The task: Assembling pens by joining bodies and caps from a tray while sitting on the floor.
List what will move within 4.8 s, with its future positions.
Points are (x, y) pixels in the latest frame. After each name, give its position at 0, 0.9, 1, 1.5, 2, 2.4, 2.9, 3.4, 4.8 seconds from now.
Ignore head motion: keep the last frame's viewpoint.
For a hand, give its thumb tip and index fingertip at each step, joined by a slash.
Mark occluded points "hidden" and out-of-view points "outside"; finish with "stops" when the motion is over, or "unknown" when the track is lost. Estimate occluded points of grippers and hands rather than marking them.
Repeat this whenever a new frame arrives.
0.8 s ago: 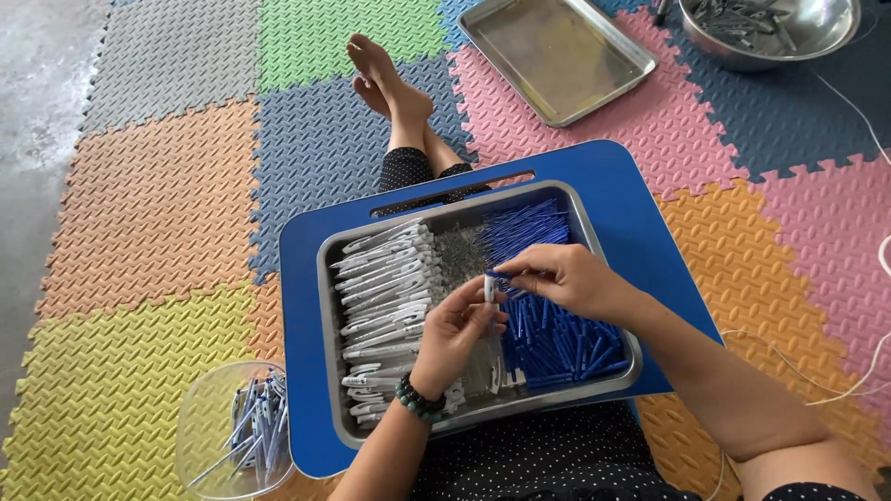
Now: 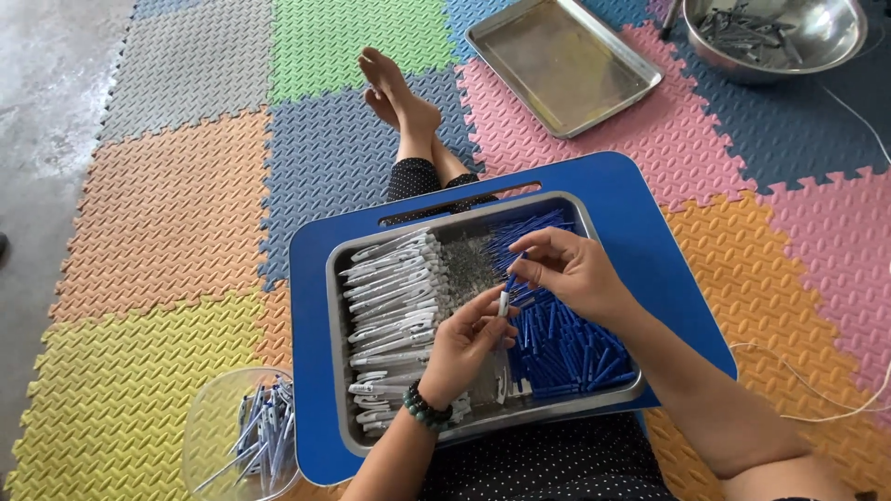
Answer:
white pen body: (503, 305) (510, 288) (511, 290) (509, 288) (508, 288) (507, 289) (354, 373) (246, 432) hidden
left hand: (500, 320)/(503, 286) (499, 319)/(506, 296) (499, 319)/(504, 297) (499, 321)/(508, 298) (497, 319)/(510, 301) (498, 320)/(509, 303) (378, 320)/(376, 296) (250, 432)/(209, 428) (511, 323)/(511, 305)
right hand: (519, 268)/(515, 249) (523, 246)/(522, 238) (523, 247)/(521, 243) (522, 254)/(517, 262) (523, 256)/(508, 261) (523, 256)/(513, 263) (518, 259)/(511, 252) (494, 285)/(498, 280) (584, 235)/(589, 217)

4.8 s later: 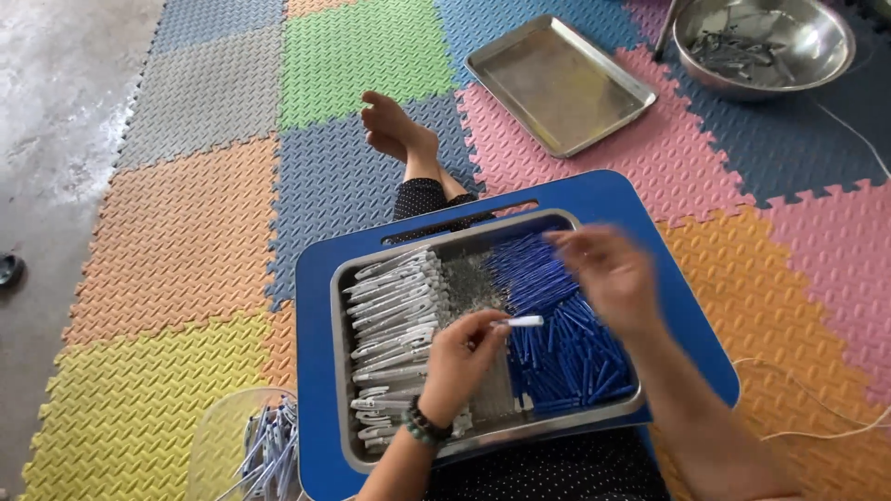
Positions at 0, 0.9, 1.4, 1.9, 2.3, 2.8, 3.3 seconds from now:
white pen body: (518, 321) (504, 304) (497, 304) (475, 305) (490, 312) (495, 317) (508, 327)
thin blue pen refill: hidden hidden hidden hidden (535, 274) (530, 289) (520, 291)
left hand: (507, 336)/(507, 319) (500, 332)/(505, 323) (502, 333)/(502, 322) (494, 332)/(477, 294) (499, 334)/(493, 304) (503, 338)/(498, 307) (512, 346)/(512, 316)
right hand: (575, 248)/(579, 231) (517, 293)/(516, 279) (553, 279)/(545, 274) (552, 275)/(548, 271) (561, 270)/(564, 263) (557, 285)/(562, 274) (525, 286)/(524, 256)

